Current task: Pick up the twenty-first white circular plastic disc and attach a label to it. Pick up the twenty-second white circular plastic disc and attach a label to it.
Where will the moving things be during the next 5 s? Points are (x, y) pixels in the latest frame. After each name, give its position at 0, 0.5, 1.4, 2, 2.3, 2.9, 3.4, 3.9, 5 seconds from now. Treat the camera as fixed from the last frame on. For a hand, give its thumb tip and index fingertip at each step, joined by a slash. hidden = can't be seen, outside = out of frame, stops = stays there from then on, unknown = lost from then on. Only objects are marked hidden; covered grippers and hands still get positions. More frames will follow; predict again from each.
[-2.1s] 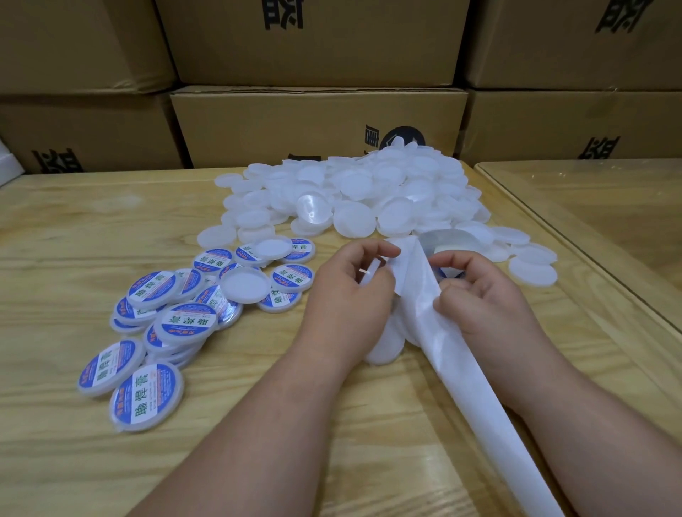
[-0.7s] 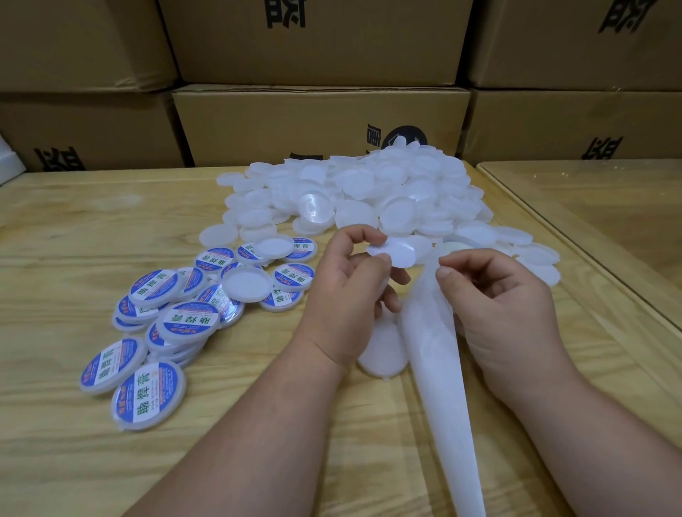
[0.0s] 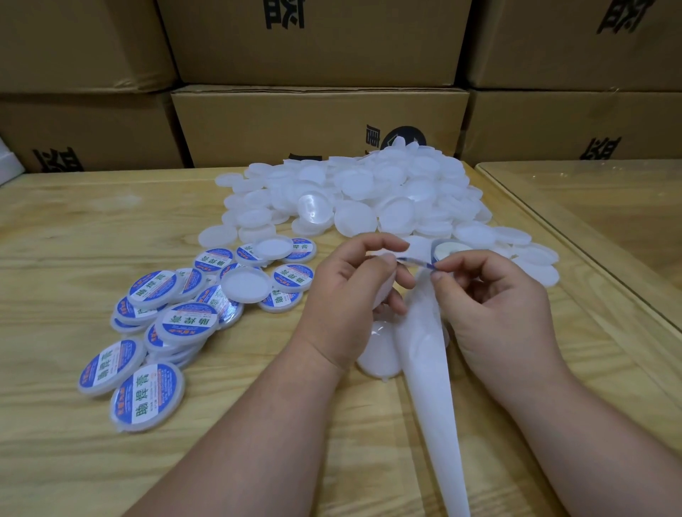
white plastic disc: (384, 284) (369, 268) (381, 275) (373, 263) (346, 248) (280, 245) (295, 264) stops
white plastic disc: (380, 352) (380, 352) (380, 352) (380, 352) (380, 352) (380, 352) (380, 352) hidden (372, 264)
round blue and white label: (416, 262) (416, 258) (384, 275) (374, 263) (346, 248) (280, 243) (295, 263) stops
left hand: (388, 262)/(411, 251) (352, 227)/(386, 239) (377, 237)/(398, 247) (390, 260)/(394, 238) (371, 231)/(376, 225) (317, 232)/(321, 227) (375, 242)/(376, 222) (431, 305)/(430, 283) (394, 260)/(390, 246)
right hand: (433, 276)/(435, 272) (471, 254)/(436, 267) (470, 258)/(403, 275) (470, 255)/(395, 265) (480, 247)/(423, 240) (451, 274)/(443, 286) (414, 279)/(423, 300) (467, 303)/(467, 293) (464, 297)/(474, 311)

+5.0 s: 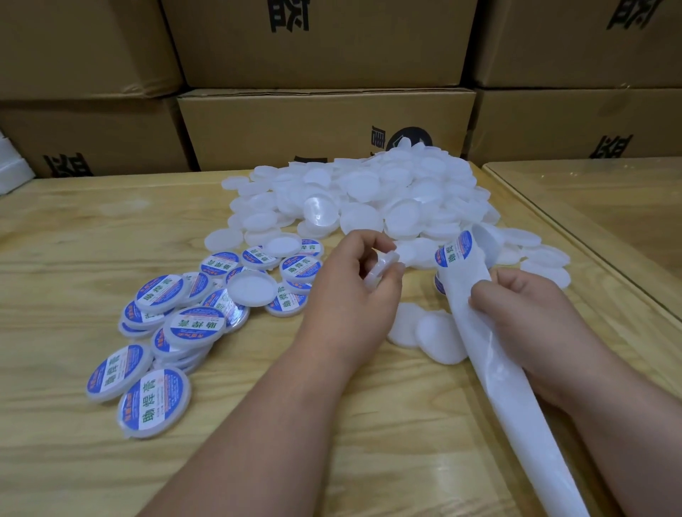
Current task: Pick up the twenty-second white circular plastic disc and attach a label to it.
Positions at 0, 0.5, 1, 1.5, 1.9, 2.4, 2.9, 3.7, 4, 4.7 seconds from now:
white plastic disc: (379, 269) (396, 271) (416, 297) (418, 307) (412, 301) (414, 305) (412, 301) (372, 269) (379, 273) (375, 277)
label roll with trailing backing strip: (467, 257) (463, 261) (472, 254) (464, 264) (460, 269) (454, 267) stops
round blue and white label: (454, 249) (443, 261) (451, 251) (445, 266) (455, 301) (453, 293) (442, 286) (423, 274) (433, 280) (441, 258)
left hand: (401, 264)/(397, 250) (406, 264)/(405, 251) (462, 343)/(454, 295) (462, 340)/(458, 301) (457, 317)/(449, 293) (463, 319)/(453, 303) (445, 304)/(451, 291) (398, 269)/(415, 259) (407, 280)/(425, 270) (358, 249)/(395, 247)
right hand: (473, 301)/(483, 315) (468, 302)/(457, 285) (476, 289)/(482, 318) (476, 315)/(521, 338) (482, 365)/(531, 372) (454, 301)/(455, 316) (455, 310)/(455, 293) (456, 289)/(459, 266) (458, 288)/(455, 282) (500, 270)/(454, 280)

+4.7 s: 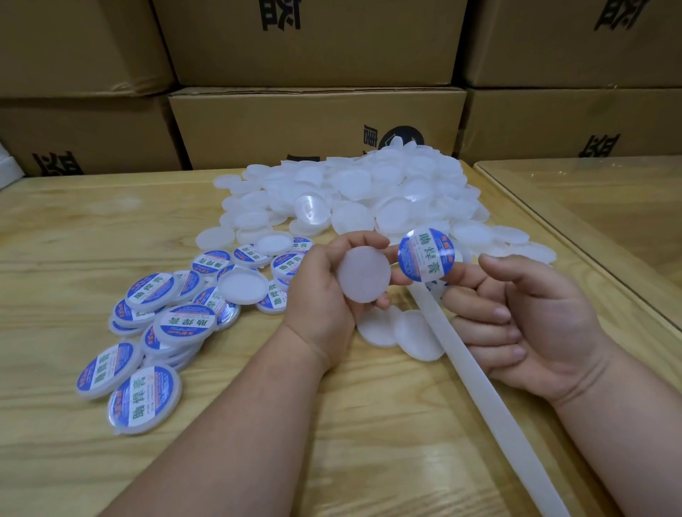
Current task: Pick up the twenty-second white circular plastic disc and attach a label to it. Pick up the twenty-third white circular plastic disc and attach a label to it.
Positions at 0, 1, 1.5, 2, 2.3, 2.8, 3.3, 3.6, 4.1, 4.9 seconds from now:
white plastic disc: (363, 274) (382, 272) (382, 271) (366, 256) (356, 259) (341, 240) (293, 227) (248, 253) (227, 244) (227, 244)
white plastic disc: (354, 274) (354, 274) (354, 274) (354, 274) (354, 274) (354, 274) (354, 274) (354, 274) (376, 278) (366, 265)
round blue and white label: (426, 255) (386, 271) (384, 271) (368, 256) (357, 259) (342, 240) (295, 227) hidden hidden hidden
left hand: (347, 247)/(383, 244) (373, 263)/(395, 246) (378, 271)/(395, 247) (382, 271)/(382, 230) (332, 212)/(369, 223) (378, 236)/(366, 232) (323, 224)/(338, 218) (319, 225)/(296, 213) (381, 292)/(385, 249) (387, 263)/(387, 237)
right hand: (483, 265)/(439, 276) (462, 278)/(404, 289) (461, 278)/(402, 288) (480, 274)/(401, 267) (500, 247)/(437, 238) (498, 252)/(469, 241) (488, 256)/(466, 249) (485, 256)/(466, 251) (422, 284)/(425, 289) (408, 303)/(423, 306)

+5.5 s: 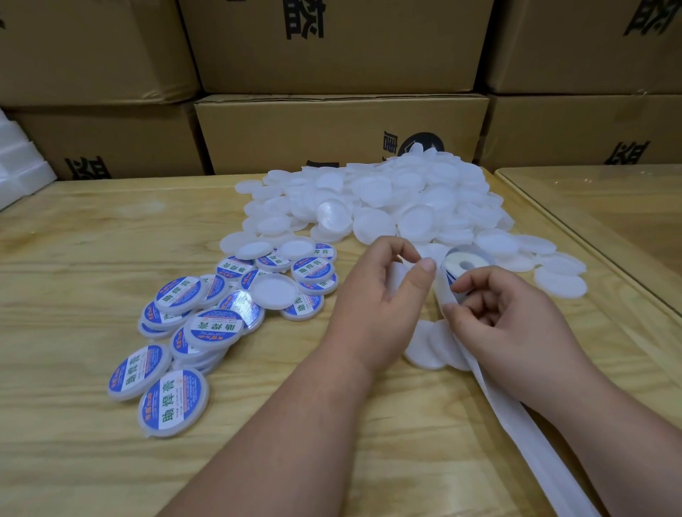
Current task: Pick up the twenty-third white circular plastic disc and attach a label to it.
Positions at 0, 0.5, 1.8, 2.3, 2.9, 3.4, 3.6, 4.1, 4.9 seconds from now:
white plastic disc: (397, 276) (390, 266) (430, 315) (430, 303) (434, 320) (432, 318) (430, 316) (383, 273) (401, 294)
label roll with trailing backing strip: (466, 272) (462, 274) (470, 274) (483, 272) (484, 274) (484, 274) (483, 274) (482, 274) (478, 271)
round blue and white label: hidden hidden hidden (468, 314) (472, 320) (476, 311) (462, 300) (429, 273) (450, 274)
left hand: (428, 261)/(422, 262) (396, 268)/(419, 236) (464, 323)/(475, 320) (469, 324)/(468, 300) (484, 342)/(463, 328) (484, 325)/(466, 322) (469, 318)/(462, 319) (406, 278)/(428, 264) (415, 257)/(440, 260)
right hand: (443, 303)/(451, 293) (466, 315)/(453, 275) (478, 316)/(437, 297) (475, 297)/(470, 328) (478, 327)/(482, 343) (472, 326)/(477, 335) (464, 323)/(461, 327) (520, 327)/(492, 309) (470, 290)/(478, 264)

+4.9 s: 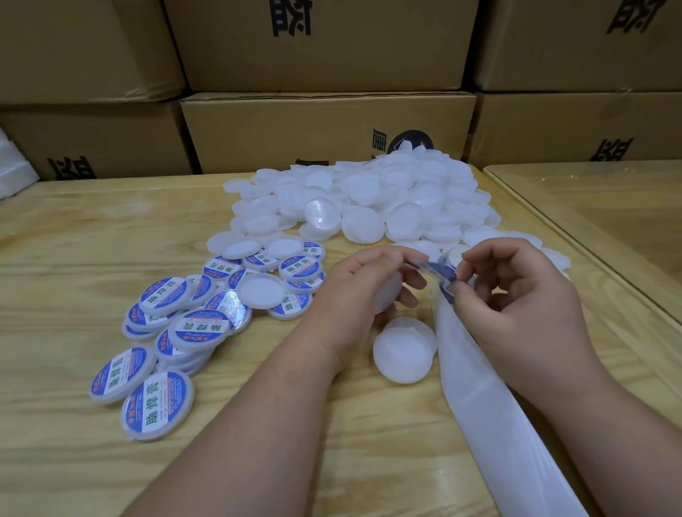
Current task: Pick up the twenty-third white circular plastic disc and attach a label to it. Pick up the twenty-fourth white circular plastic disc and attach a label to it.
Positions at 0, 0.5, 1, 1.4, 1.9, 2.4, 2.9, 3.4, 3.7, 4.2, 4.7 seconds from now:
white plastic disc: (387, 291) (382, 273) (399, 285) (401, 286) (401, 286) (389, 274) (368, 253) (326, 219) (288, 210) (266, 239) (266, 239)
round blue and white label: (435, 271) (431, 276) (403, 291) (404, 290) (404, 289) (393, 275) (369, 252) (324, 218) (285, 209) hidden hidden
left hand: (401, 254)/(425, 257) (366, 242)/(394, 243) (389, 284)/(419, 261) (395, 278)/(419, 263) (397, 278)/(425, 261) (382, 292)/(406, 251) (344, 215)/(384, 228) (365, 230)/(359, 219) (313, 217)/(315, 210) (386, 257)/(396, 237) (431, 388)/(434, 294)
right hand: (455, 286)/(461, 260) (443, 290)/(458, 260) (424, 297)/(440, 274) (423, 296)/(442, 275) (423, 297)/(440, 276) (425, 286)/(440, 266) (470, 273)/(470, 267) (470, 277)/(464, 270) (470, 283)/(463, 276) (449, 270)/(454, 296) (443, 310)/(455, 325)

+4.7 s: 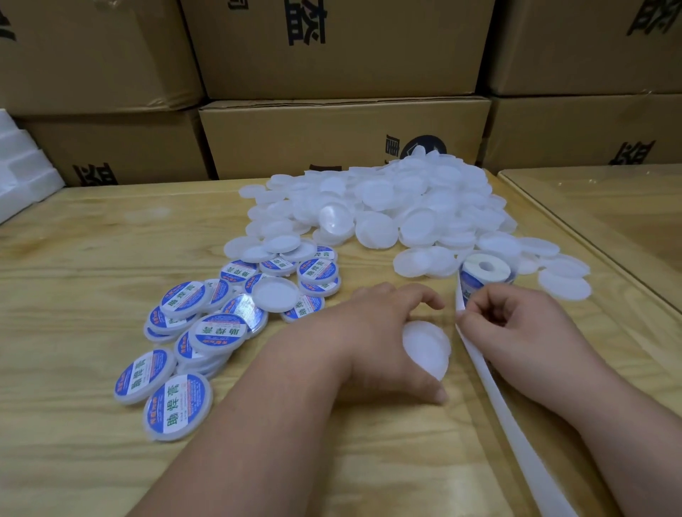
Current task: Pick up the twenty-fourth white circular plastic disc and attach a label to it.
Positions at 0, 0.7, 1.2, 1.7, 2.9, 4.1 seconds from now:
white plastic disc: (424, 356) (420, 346) (392, 302) (426, 332) (431, 334) (403, 306)
white plastic disc: (428, 337) (444, 331) (452, 343) stops
round blue and white label: hidden (470, 306) (469, 308) (466, 311) hidden (452, 311)
left hand: (448, 396)/(450, 301) (460, 388)/(447, 310) (415, 298)/(425, 295) (451, 329)/(451, 327) (469, 332)/(469, 321) (424, 307)/(450, 298)
right hand: (459, 317)/(471, 332) (507, 346)/(525, 352) (499, 344)/(508, 349) (472, 337)/(467, 331) (462, 337)/(466, 335) (474, 318)/(474, 315)

